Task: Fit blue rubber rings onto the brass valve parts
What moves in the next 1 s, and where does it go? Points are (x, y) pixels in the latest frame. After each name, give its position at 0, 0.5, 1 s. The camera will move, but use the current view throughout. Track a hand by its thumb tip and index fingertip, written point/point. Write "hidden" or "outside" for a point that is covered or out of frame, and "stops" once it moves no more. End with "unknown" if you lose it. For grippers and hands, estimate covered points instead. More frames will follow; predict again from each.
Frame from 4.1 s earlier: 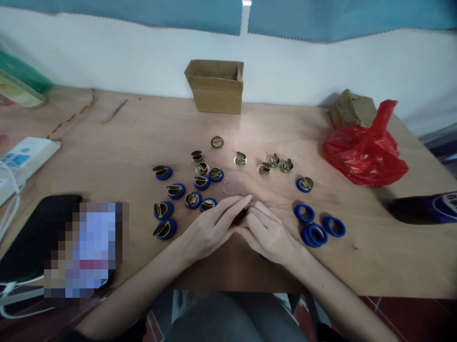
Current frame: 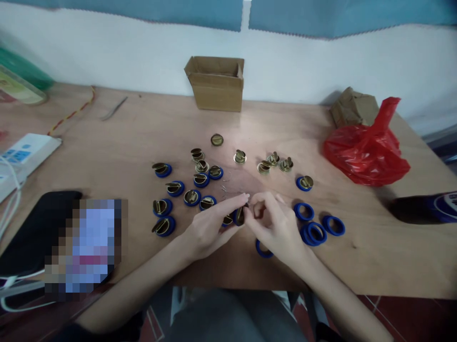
brass valve part with blue ring: (240, 215) (243, 224) (238, 243)
left hand: (240, 220)/(247, 198) (247, 231)/(250, 218) (243, 252)/(242, 244)
right hand: (249, 208)/(252, 212) (264, 190)/(266, 199) (269, 190)/(271, 197)

